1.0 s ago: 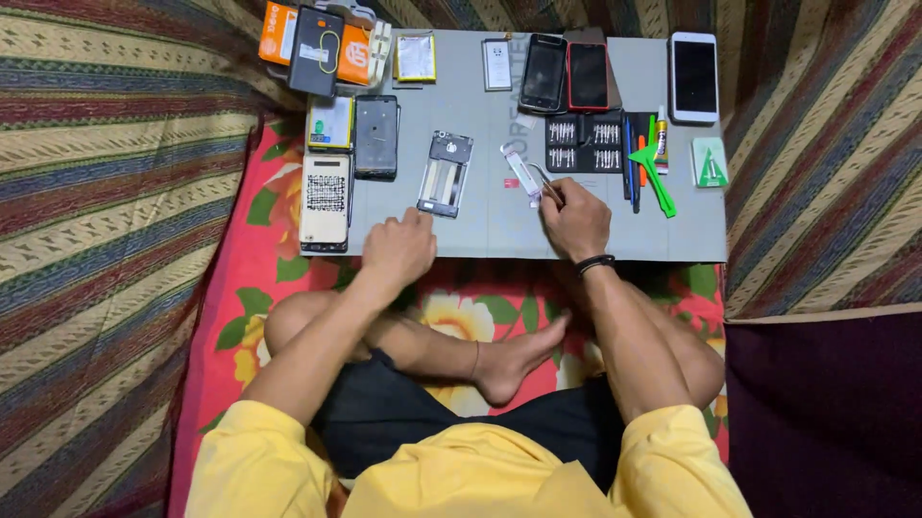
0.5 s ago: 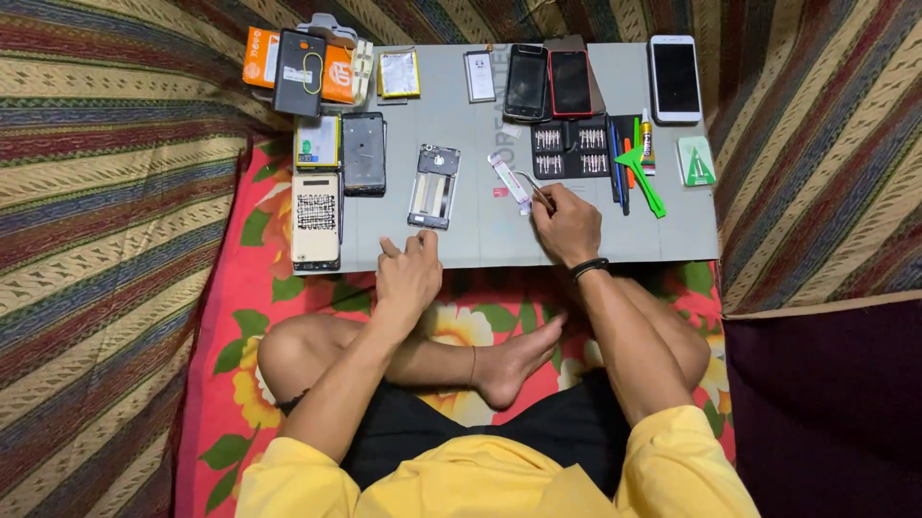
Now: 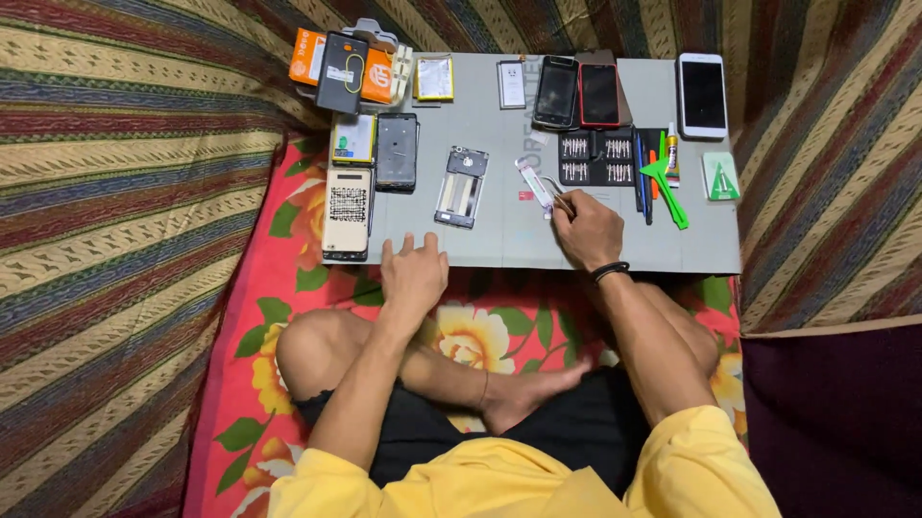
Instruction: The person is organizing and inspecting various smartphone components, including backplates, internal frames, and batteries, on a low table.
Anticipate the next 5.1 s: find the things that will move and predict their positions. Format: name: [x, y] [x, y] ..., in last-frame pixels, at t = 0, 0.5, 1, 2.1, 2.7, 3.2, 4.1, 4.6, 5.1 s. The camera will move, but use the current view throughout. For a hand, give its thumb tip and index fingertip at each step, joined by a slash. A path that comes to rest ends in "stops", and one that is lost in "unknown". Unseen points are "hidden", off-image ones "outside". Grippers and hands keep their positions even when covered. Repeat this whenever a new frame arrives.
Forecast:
grey smartphone internal frame: [461, 187] [461, 187] [461, 187] [461, 187] [461, 187] [461, 187] [463, 189] [470, 185] [477, 175]
left hand: [443, 253]/[430, 252] [443, 260]/[424, 252] [431, 258]/[422, 253] [424, 250]/[419, 253] [437, 270]/[429, 250] [443, 269]/[442, 259] [468, 231]/[434, 187] [478, 228]/[448, 187] [499, 220]/[470, 177]

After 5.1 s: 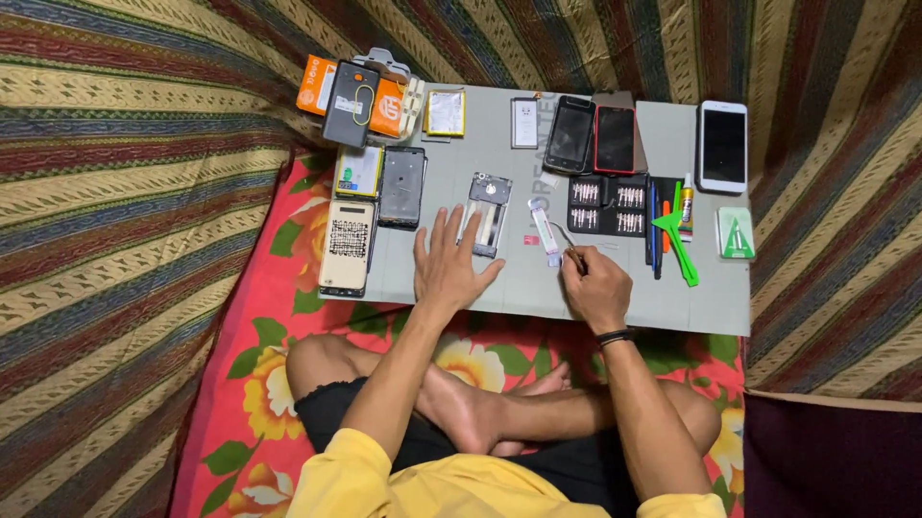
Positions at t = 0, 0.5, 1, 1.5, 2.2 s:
grey smartphone internal frame: [484, 214] [482, 191] stops
left hand: [503, 262]/[476, 215] [507, 231]/[472, 198] [504, 232]/[471, 204] [504, 232]/[472, 203] [458, 253]/[454, 246]

